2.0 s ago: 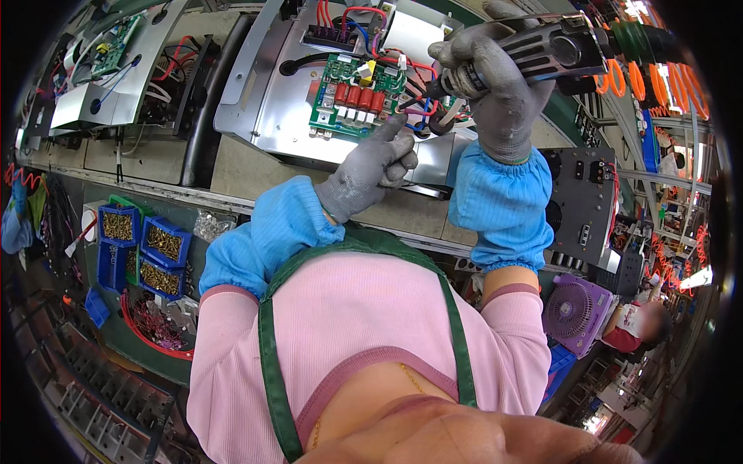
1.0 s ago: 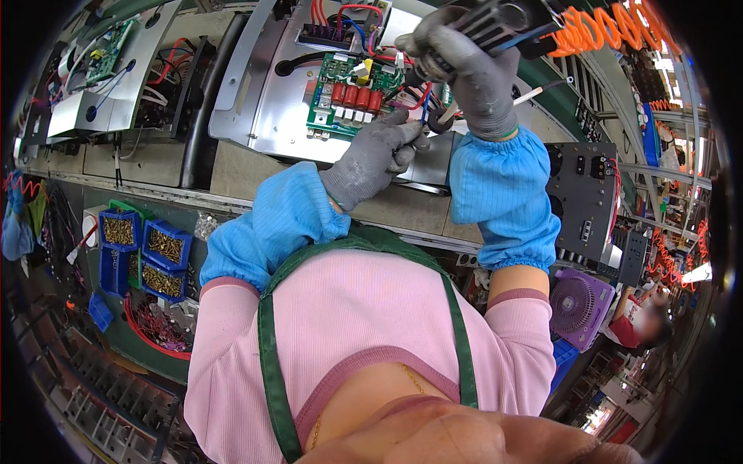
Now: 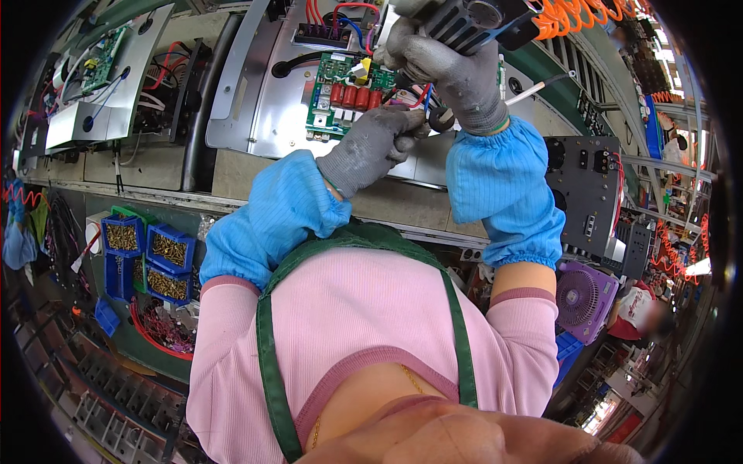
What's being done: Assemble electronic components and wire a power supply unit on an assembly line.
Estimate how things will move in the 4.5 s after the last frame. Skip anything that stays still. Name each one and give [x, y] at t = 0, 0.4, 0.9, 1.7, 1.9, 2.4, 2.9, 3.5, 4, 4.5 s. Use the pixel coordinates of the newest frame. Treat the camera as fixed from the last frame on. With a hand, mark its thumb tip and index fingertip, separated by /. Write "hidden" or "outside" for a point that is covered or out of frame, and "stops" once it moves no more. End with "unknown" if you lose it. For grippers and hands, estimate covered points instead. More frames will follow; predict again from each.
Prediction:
pneumatic screwdriver: [459, 26] [453, 24] [571, 115] [595, 161] [589, 161] [589, 158] [607, 180] [635, 246] [635, 267] [630, 260]
white sleeved cable: [522, 95] [522, 95] [522, 95] [522, 95] [522, 95] [522, 95] [522, 95] [517, 103] [472, 65] [419, 112]
left hand: [401, 143]/[424, 129] [409, 134]/[424, 129] [370, 118]/[412, 120] [391, 149]/[394, 127] [388, 134]/[400, 124] [382, 128]/[396, 122] [415, 122]/[424, 126] [483, 113]/[461, 89] [470, 94]/[457, 88] [364, 18]/[377, 14]
right hand: [406, 45]/[400, 4] [408, 36]/outside [551, 112]/[527, 27] [607, 157]/[584, 128] [584, 151]/[583, 76] [596, 150]/[569, 117] [614, 171]/[632, 116] [659, 291]/[679, 262] [651, 313]/[690, 277] [651, 317]/[700, 269]

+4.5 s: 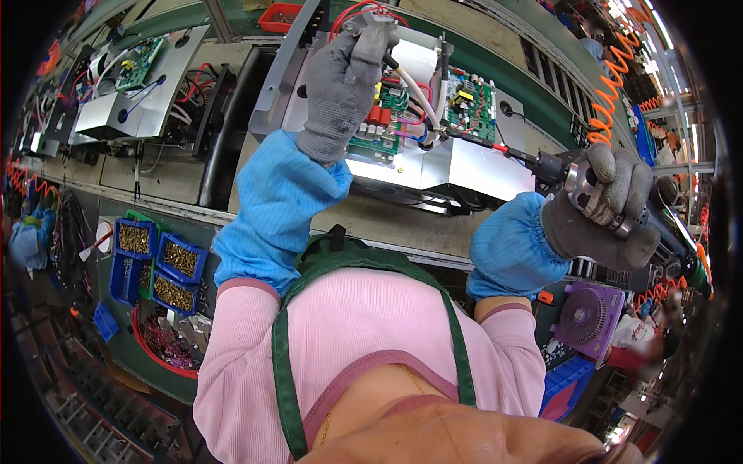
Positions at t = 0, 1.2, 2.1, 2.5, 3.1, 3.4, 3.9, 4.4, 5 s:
pneumatic screwdriver: [609, 200] [428, 78] [369, 42] [373, 43] [361, 41] [377, 46] [392, 46] [592, 188] [586, 180]
white sleeved cable: [418, 95] [371, 176] [366, 178] [360, 178] [371, 143] [370, 142] [371, 146] [420, 149] [423, 156]
left hand: [379, 40]/[387, 41] [357, 150]/[341, 159] [350, 150]/[339, 159] [337, 188]/[345, 152] [364, 161]/[348, 166] [363, 157]/[346, 169] [362, 161]/[351, 162] [402, 167]/[407, 147] [401, 179]/[430, 152]
right hand: [646, 245]/[676, 183] [375, 77]/[379, 44] [323, 65]/[325, 44] [321, 70]/[325, 52] [336, 96]/[337, 44] [331, 70]/[328, 38] [342, 63]/[343, 46] [606, 210]/[617, 137] [595, 179]/[603, 126]

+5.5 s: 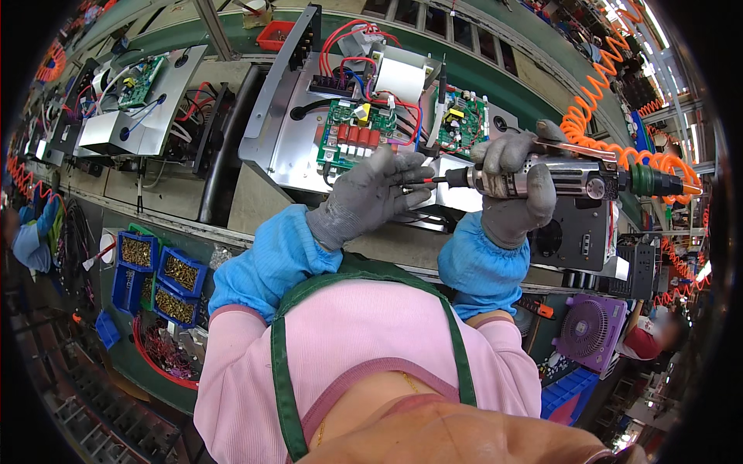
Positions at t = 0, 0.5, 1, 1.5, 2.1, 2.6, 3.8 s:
pneumatic screwdriver: [551, 179] [565, 183] [562, 184] [562, 187] [588, 207] [597, 198] [513, 138]
white sleeved cable: [437, 122] [437, 122] [437, 122] [437, 122] [435, 120] [416, 137] [405, 156]
left hand: [388, 148]/[420, 157] [395, 171]/[408, 176] [397, 170]/[406, 181] [400, 165]/[407, 182] [439, 75]/[431, 97] [391, 113]/[403, 130] [419, 162]/[428, 175]
right hand: [537, 173]/[545, 120] [567, 176]/[570, 124] [569, 181]/[571, 130] [573, 184]/[576, 131] [609, 210]/[589, 193] [629, 212]/[628, 158] [522, 133]/[494, 67]

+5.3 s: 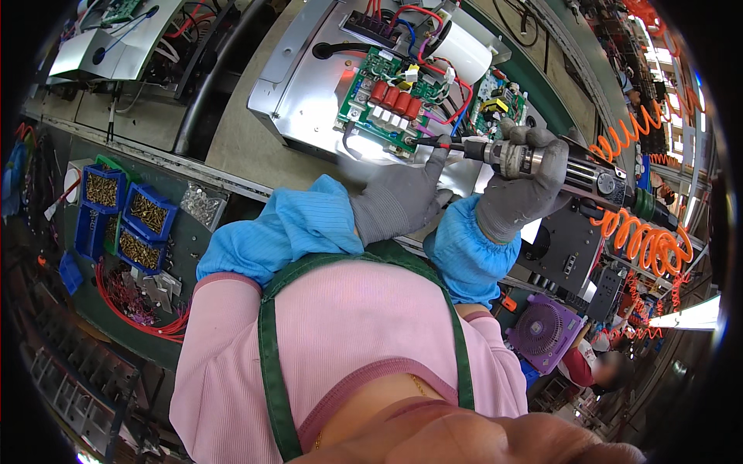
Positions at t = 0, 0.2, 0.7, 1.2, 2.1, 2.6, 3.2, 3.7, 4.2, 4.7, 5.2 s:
pneumatic screwdriver: [557, 171] [557, 170] [541, 141] [537, 131] [537, 139] [543, 148] [549, 144] [544, 130] [556, 145] [549, 142] [558, 151]
white sleeved cable: [369, 160] [369, 160] [369, 160] [369, 160] [406, 163] [400, 165] stops
white sleeved cable: [432, 142] [433, 141] [429, 146] [426, 146] [439, 156] [439, 156] hidden hidden hidden hidden hidden
left hand: [446, 196]/[434, 146] [447, 198]/[437, 148] [424, 196]/[423, 158] [423, 198]/[424, 155] [362, 152]/[355, 145] [327, 135]/[352, 144] [183, 204]/[190, 200] [89, 216]/[77, 234] [132, 193]/[140, 212] [117, 201]/[132, 196] [90, 199]/[100, 190]
right hand: [560, 146]/[569, 126] [558, 147]/[554, 125] [490, 115]/[527, 78] [516, 113]/[500, 81] [481, 113]/[506, 85] [506, 138]/[525, 83] [523, 130]/[538, 83] [518, 130]/[535, 82] [512, 132]/[529, 87] [515, 132]/[534, 83] [525, 134]/[543, 97]

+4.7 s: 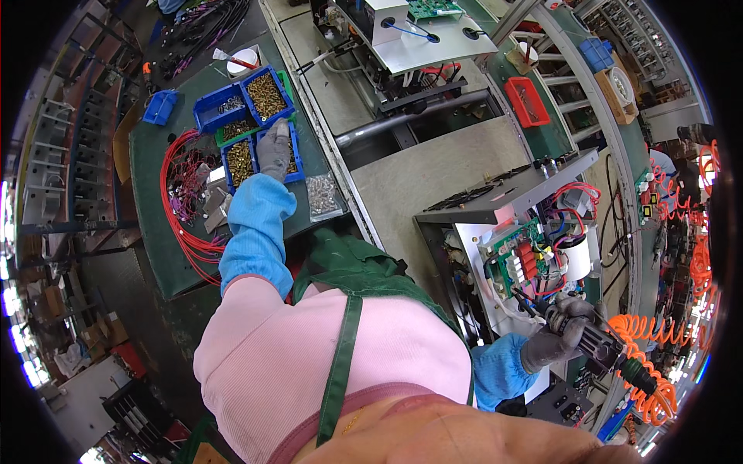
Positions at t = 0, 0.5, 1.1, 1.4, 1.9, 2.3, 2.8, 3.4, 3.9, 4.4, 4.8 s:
pneumatic screwdriver: [590, 338] [590, 345] [594, 338] [593, 348] [568, 331] [584, 351] [583, 349] [578, 349] [567, 354] stops
left hand: [279, 121]/[289, 131] [264, 93]/[276, 98] [507, 213]/[516, 208] [524, 254]/[532, 249] [536, 276]/[542, 268] [523, 252]/[528, 245] [526, 249]/[531, 241] [589, 145]/[590, 150] [591, 197]/[600, 196] [598, 209]/[589, 206] [597, 211]/[589, 205]
right hand: [579, 322]/[603, 303] [581, 327]/[601, 313] [577, 306]/[603, 302] [568, 324]/[593, 320] [570, 321]/[592, 310] [561, 306]/[586, 292] [560, 315]/[586, 302] [561, 323]/[593, 311] [554, 327]/[572, 323] [560, 325]/[585, 313] [550, 325]/[581, 316]

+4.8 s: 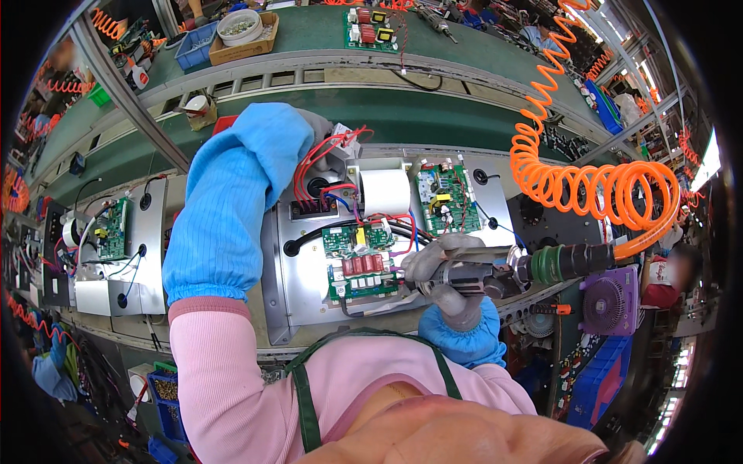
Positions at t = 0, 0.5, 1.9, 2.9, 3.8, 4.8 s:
pneumatic screwdriver: [476, 275] [471, 274] [472, 257] [470, 280] [468, 281] [463, 265]
gray circuit breaker with red wires: [342, 143] [345, 144] [323, 156] hidden hidden [338, 144]
left hand: [348, 124]/[339, 131] [370, 135]/[360, 127] [315, 121]/[318, 104] [328, 160]/[321, 155] [333, 156]/[333, 150] [319, 142]/[322, 120]
right hand: [426, 299]/[440, 243] [426, 291]/[438, 240] [426, 278]/[439, 223] [423, 304]/[420, 275] [422, 303]/[417, 274] [414, 285]/[428, 243]

